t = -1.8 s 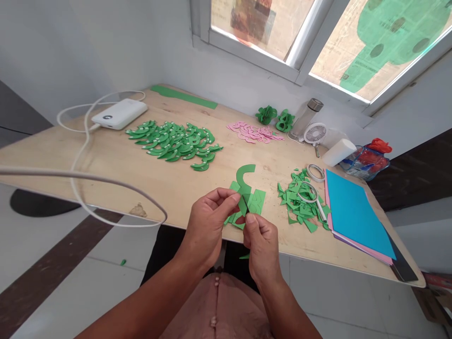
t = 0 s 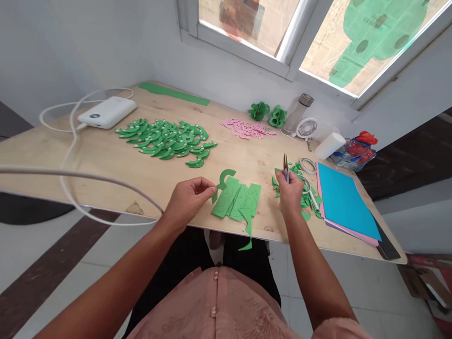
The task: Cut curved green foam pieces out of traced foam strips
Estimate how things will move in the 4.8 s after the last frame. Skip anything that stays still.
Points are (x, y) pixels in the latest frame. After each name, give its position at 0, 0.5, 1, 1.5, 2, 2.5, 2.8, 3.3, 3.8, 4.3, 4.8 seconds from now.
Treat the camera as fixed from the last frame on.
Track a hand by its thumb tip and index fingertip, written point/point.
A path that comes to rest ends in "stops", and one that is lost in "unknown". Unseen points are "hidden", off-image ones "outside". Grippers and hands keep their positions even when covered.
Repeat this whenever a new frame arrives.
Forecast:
small thread snips: (286, 170) (269, 214) (253, 224) (307, 175) (267, 209) (267, 209) (266, 208) (270, 197) (252, 200) (266, 200) (260, 182)
wavy green foam cutout: (222, 182) (211, 183) (223, 204) (223, 204) (223, 202) (223, 194) (216, 189) (229, 194) (233, 199) (245, 194) (243, 175)
left hand: (220, 189)/(217, 193) (199, 188)/(200, 183) (197, 191)/(198, 187) (204, 195)/(206, 196) (220, 210)/(218, 208) (215, 203)/(216, 207) (208, 193)/(208, 198) (221, 191)/(214, 199) (233, 194)/(224, 201) (223, 191)/(220, 191) (224, 203)/(221, 196)
right hand: (276, 172)/(274, 179) (266, 212)/(264, 213) (254, 226)/(253, 229) (302, 179)/(301, 179) (264, 207)/(259, 210) (263, 209)/(258, 210) (262, 208)/(257, 211) (261, 196)/(258, 197) (245, 202)/(244, 209) (257, 201)/(256, 209) (253, 184)/(251, 192)

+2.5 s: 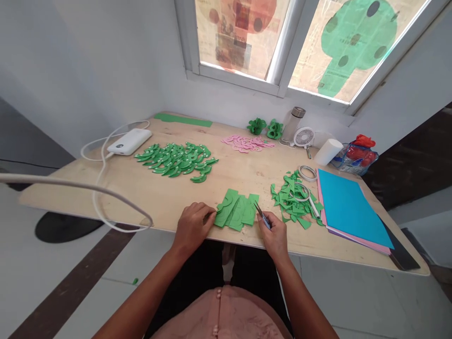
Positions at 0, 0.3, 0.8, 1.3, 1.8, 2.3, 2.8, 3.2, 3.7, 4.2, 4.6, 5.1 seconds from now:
small thread snips: (263, 217) (263, 216) (265, 205) (247, 208) (261, 208) (255, 191) (235, 175) (225, 173) (236, 170) (242, 177) (260, 187) (274, 200)
wavy green foam cutout: (222, 204) (215, 200) (224, 204) (228, 208) (241, 203) (238, 185) (225, 175) (219, 175) (233, 174) (234, 171) (234, 171) (240, 173)
traced green foam strip: hidden hidden hidden hidden hidden hidden hidden hidden (227, 200) (227, 192) (242, 204) (255, 215)
left hand: (214, 213)/(216, 217) (207, 204)/(208, 209) (216, 201)/(212, 209) (227, 203)/(220, 210) (221, 201)/(219, 202) (224, 213)/(222, 206) (223, 212)/(224, 208) (222, 212)/(221, 214) (220, 210)/(218, 214) (224, 199)/(215, 205) (232, 189)/(229, 196) (238, 178)/(237, 181)
right hand: (259, 217)/(256, 219) (258, 216)/(255, 219) (256, 204)/(254, 205) (239, 210)/(239, 217) (252, 209)/(252, 217) (248, 193)/(248, 201) (231, 178)/(231, 186) (225, 178)/(225, 187) (236, 175)/(235, 182) (236, 178)/(237, 187) (249, 190)/(258, 201) (264, 201)/(273, 214)

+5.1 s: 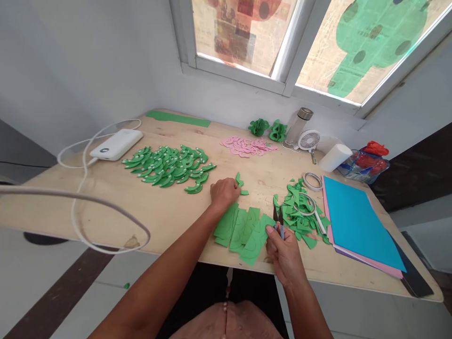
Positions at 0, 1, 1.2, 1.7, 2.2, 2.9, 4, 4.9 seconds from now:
small thread snips: (279, 222) (273, 226) (273, 226) (273, 228) (272, 228) (274, 230) (275, 214) (253, 235)
wavy green foam cutout: (241, 185) (258, 188) stops
traced green foam strip: (257, 240) (250, 242) (250, 243) (250, 243) (250, 246) (251, 247) (246, 221) (231, 202)
left hand: (238, 190)/(237, 192) (254, 198)/(254, 196) (252, 200)/(253, 198) (253, 203)/(255, 201) (253, 204)/(254, 205) (252, 224)/(253, 218) (253, 231)/(250, 239) (240, 210)/(232, 213)
right hand: (268, 225)/(278, 238) (262, 229)/(269, 241) (262, 229)/(268, 242) (262, 229)/(268, 243) (262, 231)/(269, 244) (263, 233)/(272, 246) (263, 219)/(272, 230) (256, 230)/(244, 241)

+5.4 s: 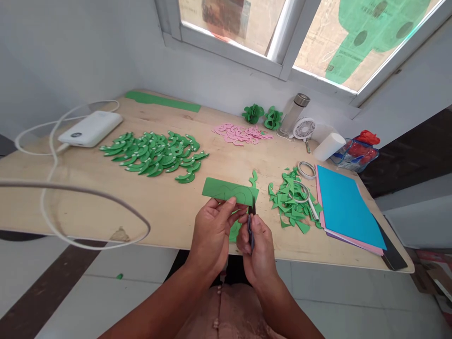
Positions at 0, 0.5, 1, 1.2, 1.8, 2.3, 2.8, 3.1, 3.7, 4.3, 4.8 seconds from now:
small thread snips: (251, 219) (251, 218) (250, 218) (250, 218) (249, 217) (248, 213) stops
traced green foam strip: (230, 192) (228, 193) (227, 193) (227, 193) (225, 193) (222, 193) (221, 193) (221, 193) (221, 195) (221, 195) (218, 198)
left hand: (240, 199)/(233, 201) (240, 199)/(233, 201) (238, 200)/(231, 202) (238, 199)/(231, 202) (236, 200)/(228, 204) (233, 200)/(226, 204) (232, 200)/(226, 203) (233, 200)/(227, 202) (233, 201)/(227, 205) (233, 201)/(227, 206) (241, 202)/(237, 210)

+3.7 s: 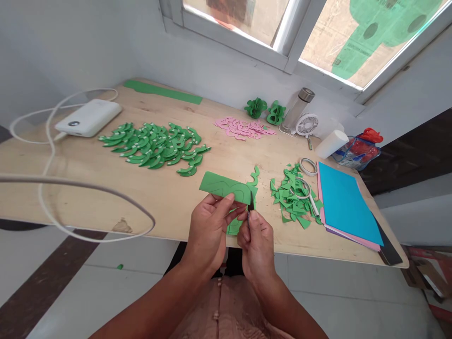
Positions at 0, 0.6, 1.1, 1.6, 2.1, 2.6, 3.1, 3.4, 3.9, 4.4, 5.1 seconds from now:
left hand: (238, 195)/(232, 199) (238, 195)/(232, 200) (246, 195)/(242, 204) (247, 195)/(242, 207) (249, 195)/(247, 204) (249, 196)/(247, 204) (247, 199)/(241, 206) (244, 200)/(241, 204) (242, 195)/(241, 195) stops
right hand: (254, 211)/(244, 227) (254, 211)/(242, 225) (251, 212)/(240, 225) (252, 211)/(240, 226) (254, 209)/(241, 222) (254, 210)/(241, 224) (252, 213)/(240, 228) (250, 215)/(239, 229) stops

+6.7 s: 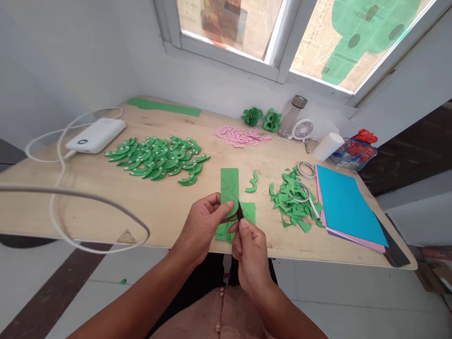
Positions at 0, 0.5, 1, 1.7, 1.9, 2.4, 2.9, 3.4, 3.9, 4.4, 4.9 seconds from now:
small thread snips: (240, 215) (240, 211) (240, 211) (238, 208) (238, 208) (239, 204) (240, 188) (243, 170) (238, 171) stops
traced green foam strip: (230, 192) (231, 189) (231, 189) (230, 190) (229, 190) (230, 186) (232, 171) (237, 153) (232, 156) stops
left hand: (241, 202)/(236, 206) (243, 201)/(237, 205) (241, 200)/(236, 203) (240, 198)/(235, 202) (240, 198)/(236, 202) (240, 193)/(236, 197) (241, 178)/(239, 182) (240, 157)/(236, 162) (235, 159)/(231, 164) stops
right hand: (244, 218)/(232, 235) (245, 215)/(233, 232) (244, 214)/(233, 232) (243, 212)/(232, 228) (242, 211)/(231, 228) (243, 207)/(231, 224) (243, 191)/(235, 205) (244, 171)/(237, 183) (240, 173)/(234, 186) stops

